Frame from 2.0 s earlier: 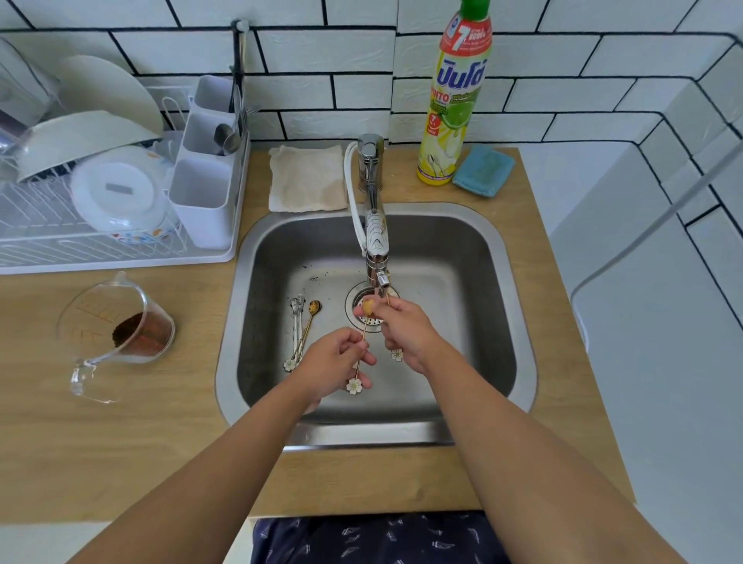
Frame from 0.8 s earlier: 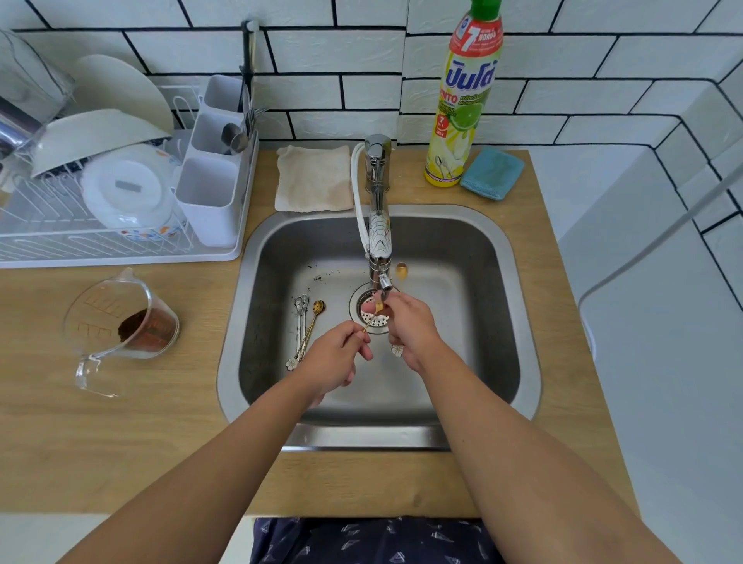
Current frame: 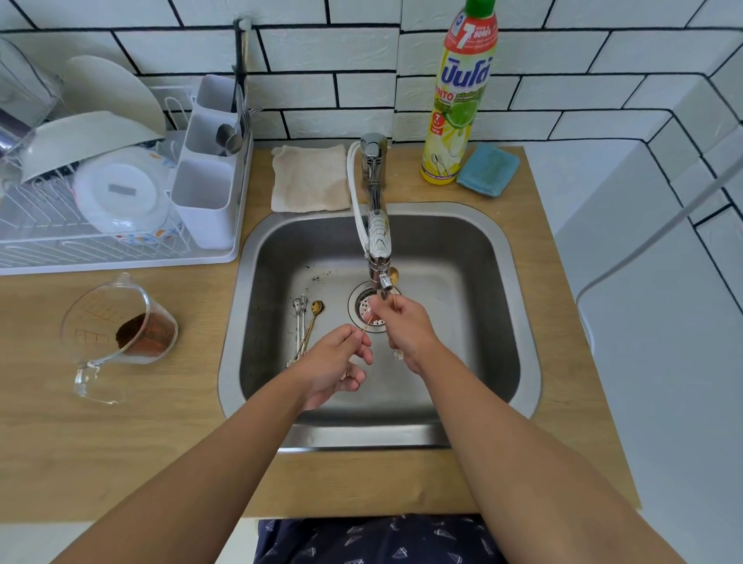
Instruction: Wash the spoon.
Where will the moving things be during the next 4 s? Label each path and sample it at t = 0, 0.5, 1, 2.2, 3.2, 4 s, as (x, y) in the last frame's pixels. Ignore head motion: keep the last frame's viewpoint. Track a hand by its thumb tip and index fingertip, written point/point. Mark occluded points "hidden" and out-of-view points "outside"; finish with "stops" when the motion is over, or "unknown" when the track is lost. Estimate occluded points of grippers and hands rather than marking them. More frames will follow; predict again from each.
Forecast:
gold spoon with flower handle: (396, 314) (426, 303) (446, 308) (439, 308) (440, 308) (404, 310)
gold spoon with flower handle: (360, 340) (392, 301) (412, 296) (404, 299) (404, 297) (376, 302)
left hand: (360, 332)/(371, 345) (372, 315)/(378, 315) (386, 293)/(392, 301) (379, 300)/(389, 311) (380, 299)/(384, 327) (360, 315)/(370, 330)
right hand: (371, 297)/(369, 309) (412, 282)/(398, 293) (434, 285)/(419, 292) (419, 284)/(412, 293) (420, 282)/(416, 292) (378, 292)/(372, 298)

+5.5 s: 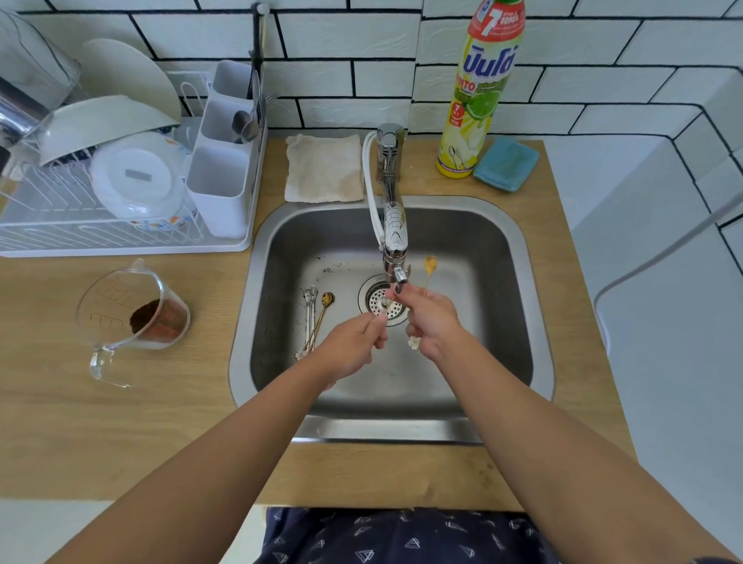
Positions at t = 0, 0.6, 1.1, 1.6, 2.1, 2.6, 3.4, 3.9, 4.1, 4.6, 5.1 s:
gold spoon with flower handle: (423, 303) (406, 317) (420, 302) (421, 311) (404, 313) (413, 308) (410, 305) (410, 308) (413, 307) (431, 300) (436, 303)
gold spoon with flower handle: (385, 307) (376, 317) (379, 307) (378, 318) (360, 323) (367, 328) (366, 325) (355, 321) (364, 330) (402, 298) (417, 289)
left hand: (382, 314)/(383, 340) (371, 314)/(376, 335) (371, 306)/(373, 328) (369, 333)/(369, 349) (349, 334)/(352, 351) (356, 336)/(360, 346) (354, 329)/(357, 347) (348, 324)/(350, 338) (360, 329)/(362, 346) (373, 311)/(385, 319) (395, 291)/(400, 292)
right hand: (396, 288)/(392, 293) (373, 307)/(375, 309) (396, 287)/(392, 288) (393, 294)/(400, 289) (384, 295)/(380, 300) (395, 291)/(386, 300) (392, 288)/(382, 293) (387, 291)/(379, 295) (389, 287)/(390, 303) (412, 276)/(400, 290) (422, 282)/(411, 292)

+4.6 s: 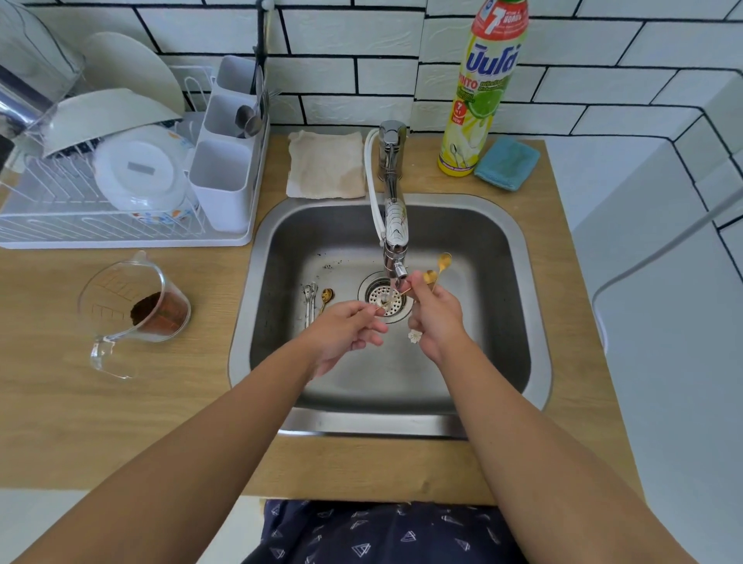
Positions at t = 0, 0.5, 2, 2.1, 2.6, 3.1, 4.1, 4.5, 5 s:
gold spoon with flower handle: (431, 297) (436, 300) (442, 299) (441, 302) (425, 296) (423, 289) (434, 310) (413, 312) (409, 302)
gold spoon with flower handle: (402, 294) (416, 285) (417, 285) (419, 286) (409, 291) (422, 288) hidden hidden hidden
gold spoon with flower handle: (319, 317) (319, 317) (319, 317) (319, 317) (319, 317) (319, 317) (330, 321) (382, 331) (380, 329)
left hand: (373, 306)/(384, 314) (395, 287)/(399, 289) (393, 287)/(390, 300) (392, 289)/(395, 301) (389, 307)/(404, 306) (399, 316)/(382, 315) (322, 331)/(323, 333) (384, 339)/(380, 337) (384, 336)/(379, 333)
right hand: (412, 273)/(400, 286) (422, 279)/(411, 288) (420, 275)/(415, 288) (418, 275)/(414, 289) (410, 272)/(401, 284) (420, 273)/(406, 282) (427, 285)/(420, 298) (381, 300)/(387, 297) (380, 289)/(382, 293)

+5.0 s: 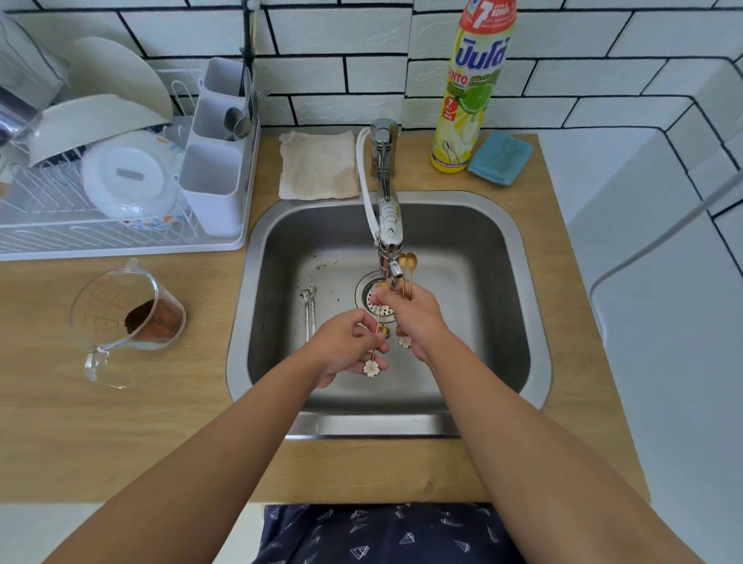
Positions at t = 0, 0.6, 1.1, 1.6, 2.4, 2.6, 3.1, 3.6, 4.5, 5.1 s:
gold spoon with flower handle: (406, 301) (402, 302) (406, 304) (414, 301) (407, 301) (417, 303) (445, 295) (456, 295) (462, 298) (416, 304)
gold spoon with flower handle: (377, 329) (373, 330) (372, 324) (371, 323) (366, 317) (369, 327) (409, 287) (417, 284) (422, 277) (399, 286)
left hand: (382, 336)/(377, 334) (377, 337)/(375, 336) (364, 335)/(374, 341) (371, 328)/(379, 333) (367, 324)/(367, 326) (369, 327)/(379, 334) (399, 290)/(399, 291) (395, 280)/(406, 289) (391, 278)/(398, 294) (376, 285)/(387, 299)
right hand: (377, 289)/(379, 292) (369, 297)/(368, 294) (379, 287)/(375, 293) (394, 282)/(383, 287) (388, 281)/(375, 284) (390, 281)/(387, 296) (430, 270)/(421, 280) (442, 271)/(432, 280) (441, 270)/(439, 279) (386, 287)/(389, 286)

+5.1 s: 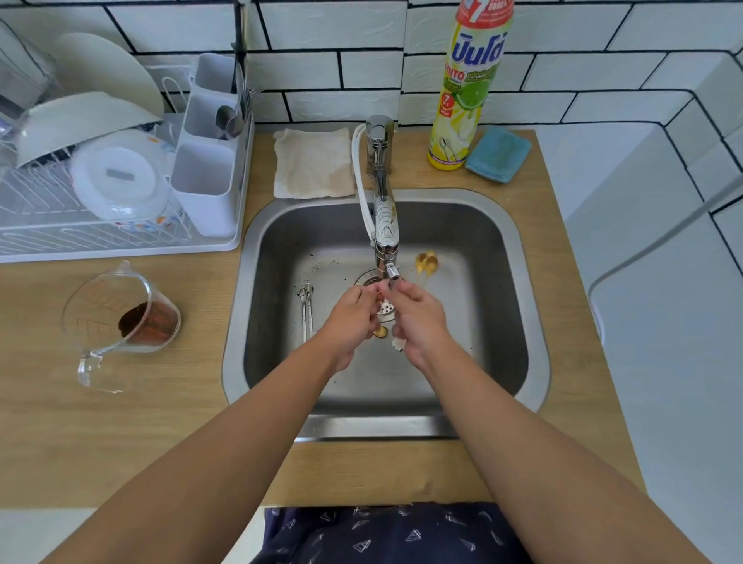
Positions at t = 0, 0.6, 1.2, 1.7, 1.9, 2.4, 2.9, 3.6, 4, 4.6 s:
gold spoon with flower handle: (413, 303) (426, 294) (412, 302) (411, 299) (413, 297) (398, 305) (408, 301) (426, 292) (440, 299) (422, 320)
gold spoon with flower handle: (396, 287) (394, 285) (384, 293) (382, 297) (374, 303) (355, 331) (357, 319) (418, 292) hidden hidden
gold spoon with flower handle: (347, 334) (347, 334) (347, 334) (347, 334) (347, 334) (347, 334) (347, 334) (347, 334) (351, 334) (373, 327)
left hand: (373, 285)/(384, 299) (372, 303)/(377, 304) (367, 314)/(372, 311) (376, 315)/(365, 313) (365, 324)/(352, 328) (351, 359)/(339, 361) (351, 332)/(340, 336) (391, 308)/(386, 313) (343, 329)/(348, 322) (375, 327)/(375, 326)
right hand: (383, 287)/(386, 286) (396, 276)/(393, 276) (374, 292)/(376, 294) (379, 284)/(381, 288) (381, 281)/(392, 280) (380, 281)/(370, 295) (388, 283)/(378, 284) (419, 269)/(406, 289) (437, 272)/(426, 286) (387, 295)/(396, 299)

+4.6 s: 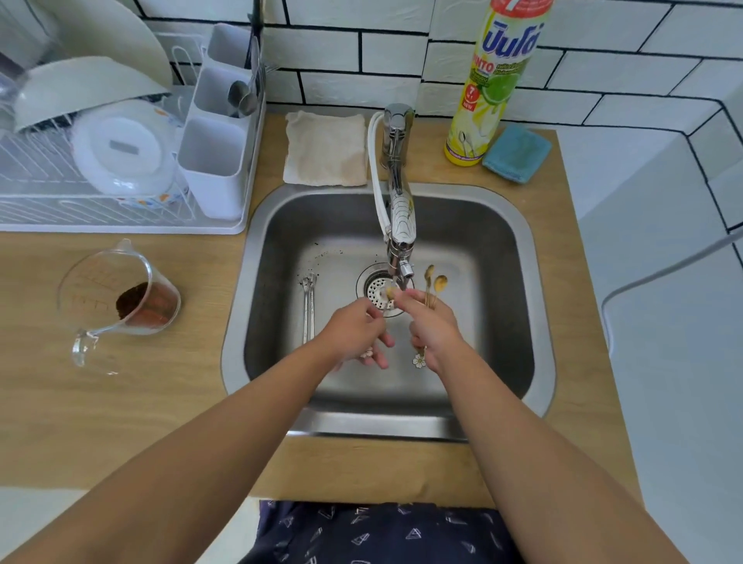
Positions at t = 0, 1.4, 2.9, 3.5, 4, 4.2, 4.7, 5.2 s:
gold spoon with flower handle: (427, 319) (410, 308) (412, 305) (453, 297) (458, 297) (466, 296) (456, 297) (436, 293)
gold spoon with flower handle: (378, 323) (379, 320) (369, 325) (424, 282) (428, 276) (436, 278) (424, 283) (410, 279)
left hand: (379, 323)/(380, 322) (376, 320)/(383, 308) (372, 315)/(380, 329) (399, 280)/(401, 288) (395, 275)/(408, 281) (406, 292)/(414, 285) (412, 282)/(403, 313) (382, 287)/(389, 294)
right hand: (394, 291)/(402, 295) (391, 279)/(381, 296) (388, 282)/(385, 292) (443, 267)/(436, 275) (446, 266)/(439, 272) (449, 267)/(447, 272) (441, 264)/(436, 272) (405, 270)/(411, 271)

